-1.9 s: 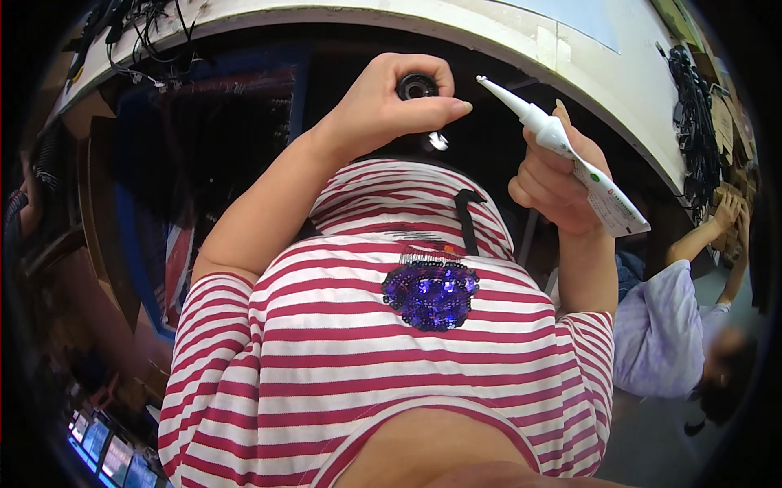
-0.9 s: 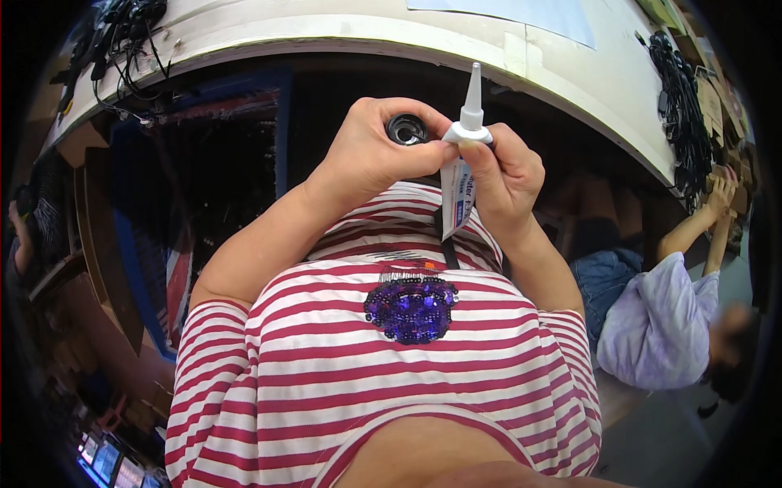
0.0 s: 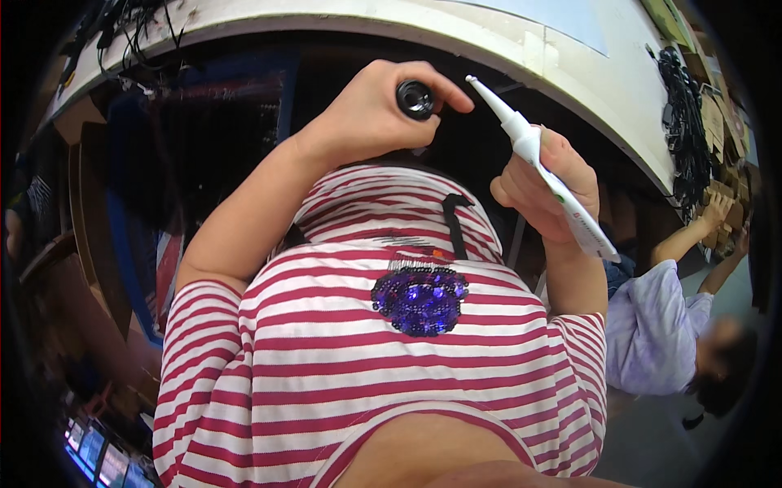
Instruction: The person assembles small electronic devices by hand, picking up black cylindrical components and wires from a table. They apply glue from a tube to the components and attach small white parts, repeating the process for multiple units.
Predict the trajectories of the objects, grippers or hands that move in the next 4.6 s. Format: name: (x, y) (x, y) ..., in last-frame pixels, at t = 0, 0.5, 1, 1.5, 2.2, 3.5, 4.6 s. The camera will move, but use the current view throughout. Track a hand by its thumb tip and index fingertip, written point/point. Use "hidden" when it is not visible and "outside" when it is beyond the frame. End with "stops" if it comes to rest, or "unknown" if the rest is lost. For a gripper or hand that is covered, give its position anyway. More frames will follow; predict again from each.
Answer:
white glue tube: (552, 179) (531, 182) (516, 186) (501, 198) (535, 12) stops
black cylindrical lamp housing with stem: (415, 99) (415, 111) (416, 114) (422, 107) (390, 55) outside outside
left hand: (431, 125)/(455, 112) (417, 129)/(453, 122) (417, 131)/(454, 122) (440, 132)/(460, 110) (463, 127)/(453, 42) unknown
right hand: (550, 136)/(522, 156) (506, 130)/(516, 172) (488, 131)/(474, 158) (477, 145)/(468, 171) (500, 51)/(488, 26) (429, 154)/(423, 150) (395, 157)/(399, 155)

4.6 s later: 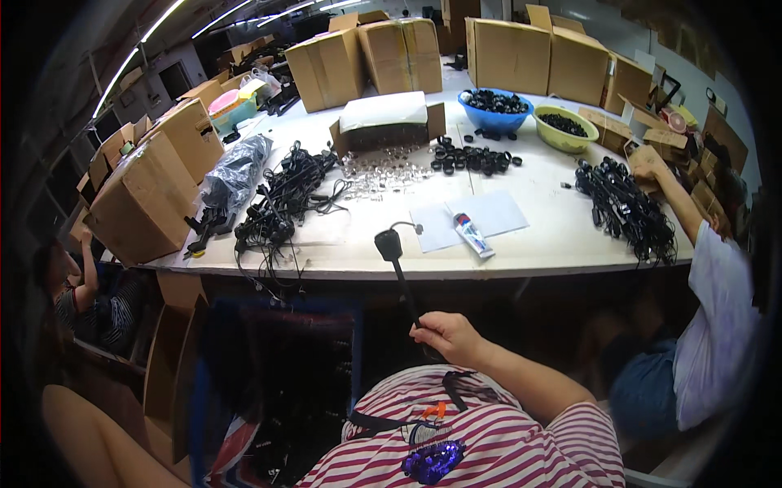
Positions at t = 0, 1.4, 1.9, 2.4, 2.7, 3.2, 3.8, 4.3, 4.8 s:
black cylindrical lamp housing with stem: (389, 245) (363, 278) (365, 280) (378, 291) (377, 302) (381, 315) (377, 331) (355, 334) (362, 315)
left hand: (268, 285)/(250, 201) (355, 281)/(360, 246) (361, 288)/(363, 252) (365, 304)/(369, 274) (390, 319)/(384, 288) (395, 334)/(394, 306) (383, 336)/(384, 327) (362, 338)/(366, 331) (365, 324)/(371, 314)
right hand: (414, 334)/(418, 336) (423, 341)/(419, 342) (411, 351)/(410, 350) (407, 364)/(404, 357) (426, 307)/(405, 304) (404, 293)/(389, 303) (403, 193)/(402, 185) (400, 190)/(402, 187) (384, 222)/(390, 216)

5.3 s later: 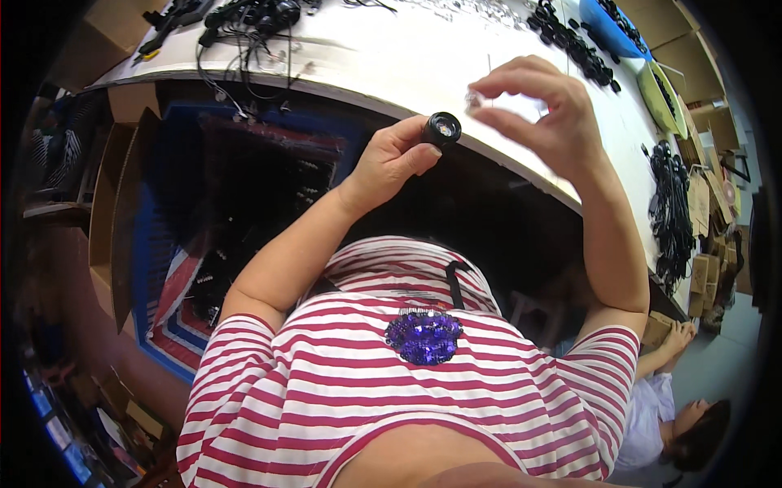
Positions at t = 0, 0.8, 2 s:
black cylindrical lamp housing with stem: (442, 129) (461, 157) (470, 166)
small clear lens: (473, 100) (463, 155) (476, 162)
left hand: (438, 148)/(451, 134) (460, 178)/(474, 160) (463, 189)/(475, 170)
right hand: (479, 107)/(480, 87) (550, 45)/(552, 41) (536, 169)/(536, 134)

